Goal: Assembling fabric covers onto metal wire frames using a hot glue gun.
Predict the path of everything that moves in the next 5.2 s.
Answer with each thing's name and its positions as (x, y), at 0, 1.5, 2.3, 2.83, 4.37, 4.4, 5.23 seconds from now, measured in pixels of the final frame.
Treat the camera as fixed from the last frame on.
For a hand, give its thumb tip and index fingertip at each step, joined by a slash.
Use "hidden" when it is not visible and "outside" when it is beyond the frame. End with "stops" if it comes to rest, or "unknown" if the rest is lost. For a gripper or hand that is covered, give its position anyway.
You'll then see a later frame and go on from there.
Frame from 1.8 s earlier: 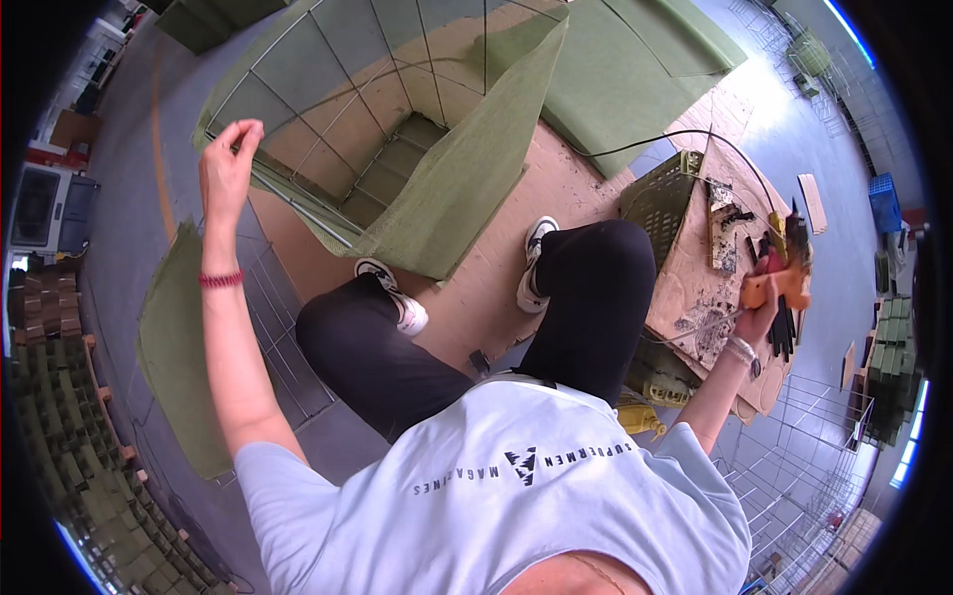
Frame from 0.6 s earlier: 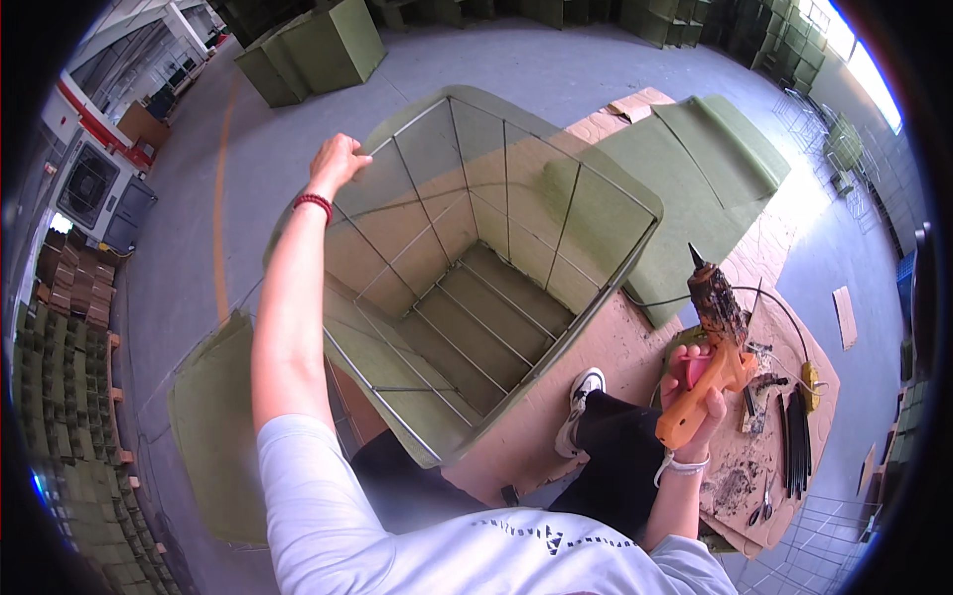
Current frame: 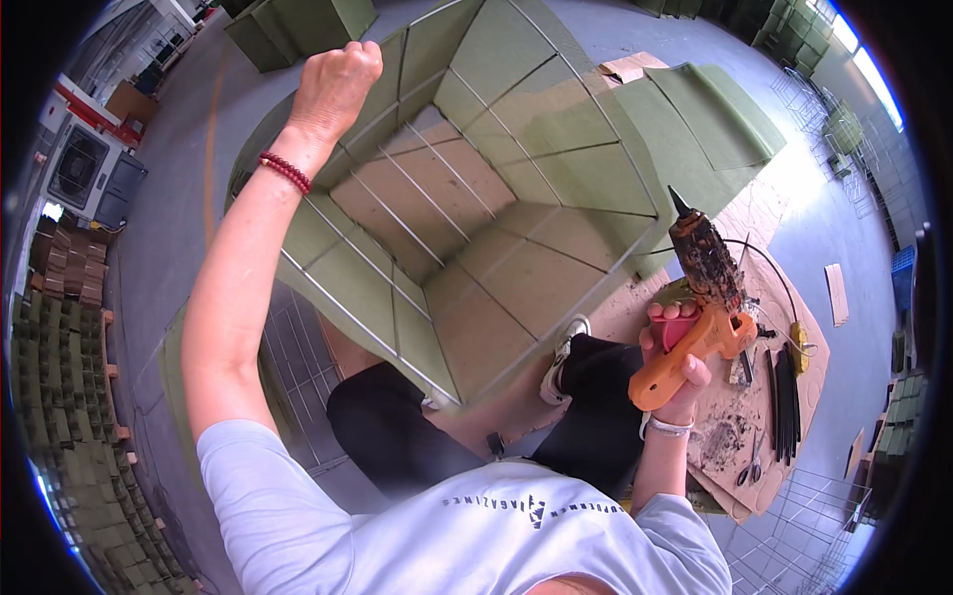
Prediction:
orange hot glue gun: (715, 312) (524, 395) (468, 409) (466, 409) (468, 405) (466, 401) (473, 405)
wire frame with green fabric cover: (454, 208) (440, 218) (438, 236) (439, 234) hidden hidden (438, 241)
left hand: (349, 65)/(355, 64) (401, 56)/(419, 22) (448, 76)/(436, 36) (449, 91)/(438, 37) unknown
right hand: (692, 359)/(689, 303) (514, 444)/(506, 403) (459, 449)/(458, 426) (457, 445)/(458, 433) stops

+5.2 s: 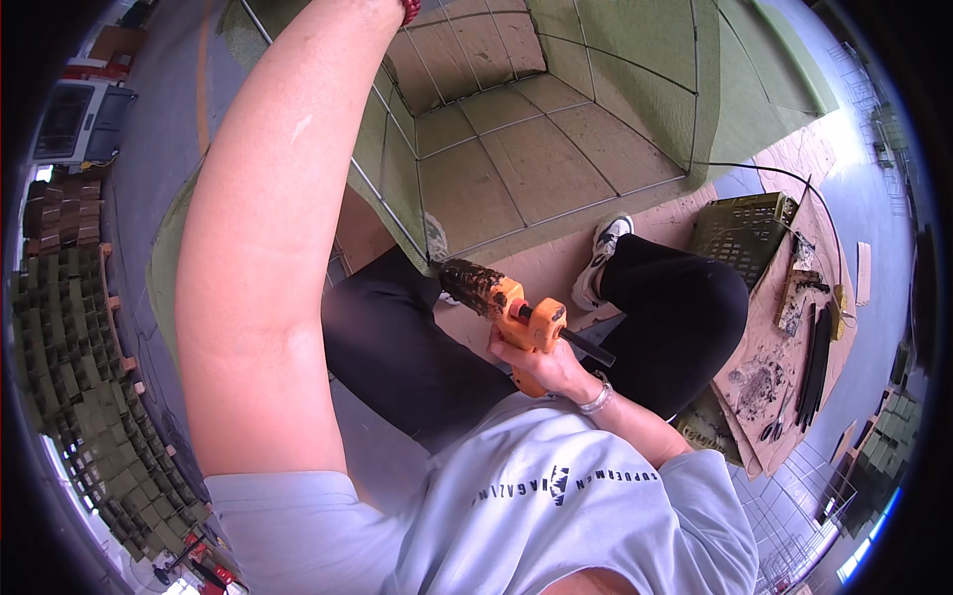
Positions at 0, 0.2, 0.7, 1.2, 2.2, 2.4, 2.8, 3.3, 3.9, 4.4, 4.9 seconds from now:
orange hot glue gun: (509, 305) (501, 299) (508, 305) (501, 299) (489, 269) (482, 263) (484, 249) (481, 245) (477, 241) (467, 224) (464, 211)
right hand: (493, 349)/(493, 339) (487, 346)/(487, 334) (494, 351)/(494, 340) (485, 347)/(487, 335) (476, 322)/(481, 309) (470, 318)/(474, 303) (470, 306)/(475, 296) (468, 298)/(473, 286) (463, 295)/(467, 280) (451, 284)/(453, 268) (449, 271)/(453, 259)

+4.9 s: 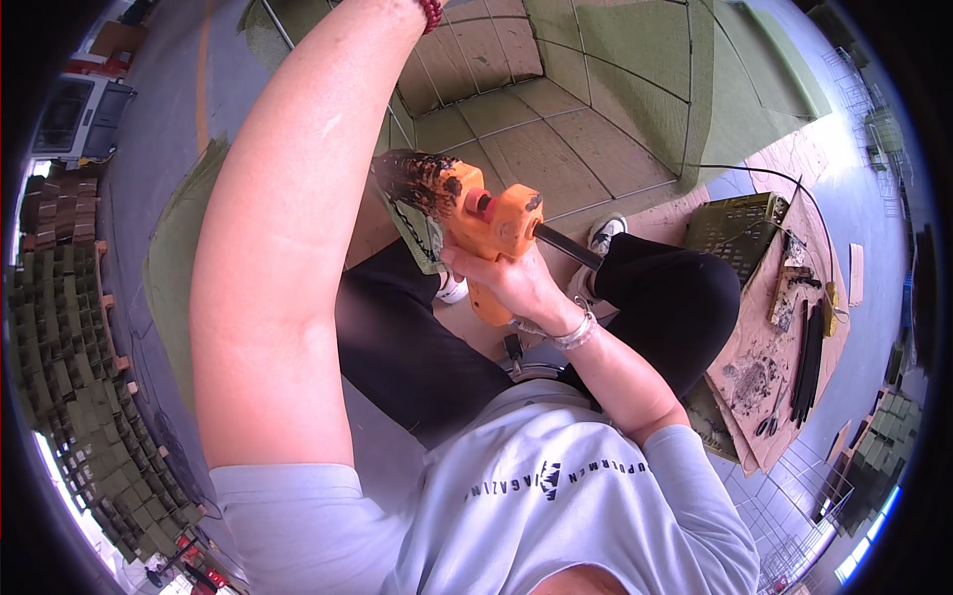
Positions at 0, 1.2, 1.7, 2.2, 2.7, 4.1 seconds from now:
orange hot glue gun: (466, 202) hidden (481, 214) (491, 213) (503, 231) (512, 264)

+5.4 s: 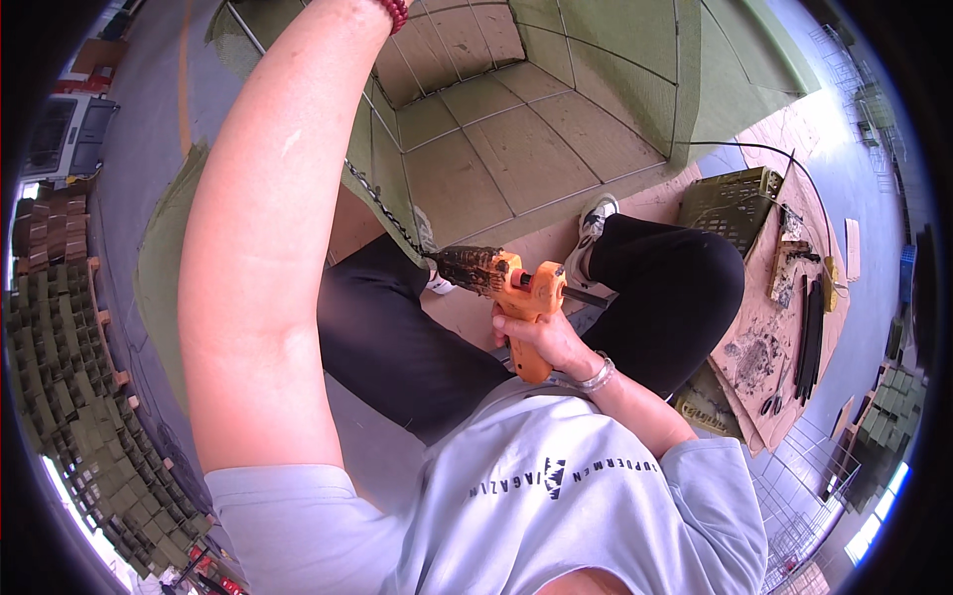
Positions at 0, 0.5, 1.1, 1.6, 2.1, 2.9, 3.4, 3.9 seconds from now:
orange hot glue gun: (509, 283) (501, 275) (522, 284) (529, 282) (548, 279) (576, 280) (565, 280) (538, 285)
right hand: (496, 325)/(497, 307) (490, 314)/(490, 295) (506, 325)/(506, 305) (513, 320)/(515, 308) (525, 318)/(528, 309) (551, 312)/(553, 296) (539, 315)/(541, 301) (520, 324)/(522, 309)

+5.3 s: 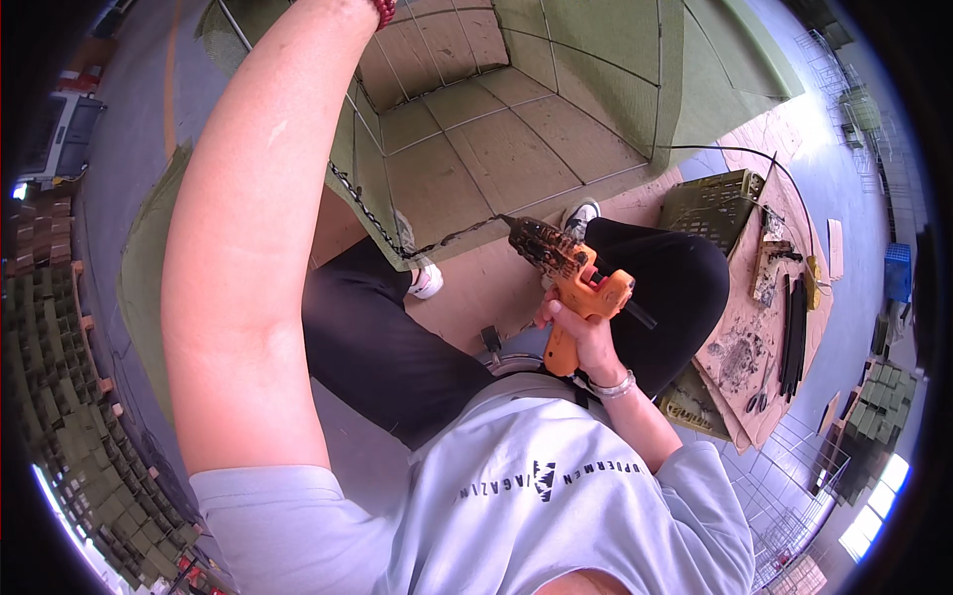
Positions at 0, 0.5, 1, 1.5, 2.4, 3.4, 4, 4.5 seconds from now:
orange hot glue gun: (575, 274) (572, 229) (575, 200) (578, 212) (599, 227) (620, 227) (608, 234) (601, 237)
wire frame with green fabric cover: (444, 83) (439, 69) (435, 61) (435, 62) (436, 61) stops
right hand: (551, 305)/(553, 293) (553, 270)/(554, 260) (565, 245)/(567, 241) (567, 260)/(569, 252) (578, 266)/(578, 258) (596, 259)/(596, 251) (584, 264)/(584, 253) (578, 268)/(580, 256)

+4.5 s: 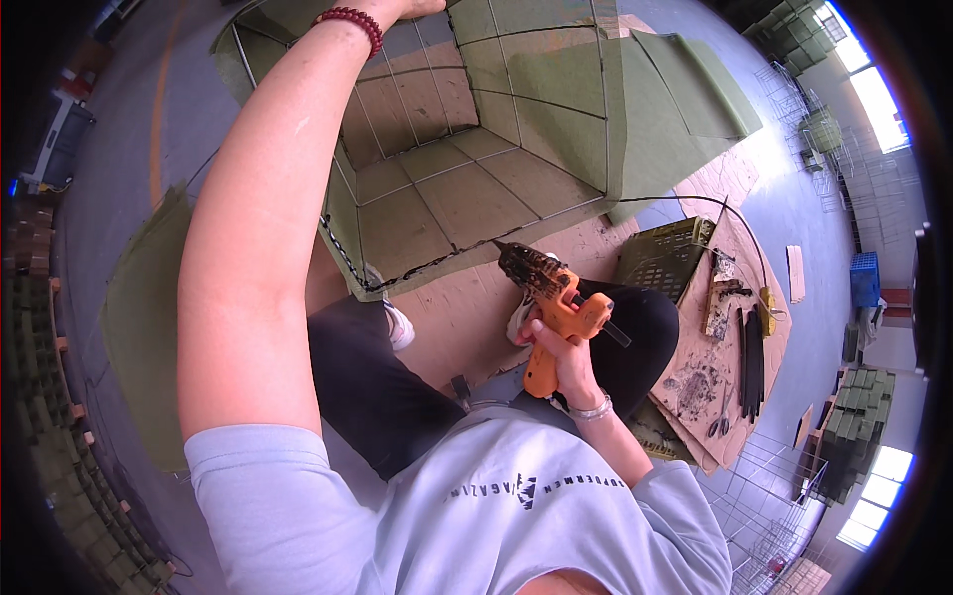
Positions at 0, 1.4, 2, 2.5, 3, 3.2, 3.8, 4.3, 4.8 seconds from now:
orange hot glue gun: (557, 295) (605, 255) (604, 263) (594, 272) (592, 272) (605, 268) (621, 265) (615, 267) (629, 264)
right hand: (536, 323)/(538, 312) (587, 278)/(585, 276) (585, 292)/(584, 287) (574, 300)/(573, 296) (573, 300)/(571, 295) (584, 293)/(582, 288) (596, 285)/(596, 282) (592, 288)/(588, 286) (602, 279)/(602, 278)

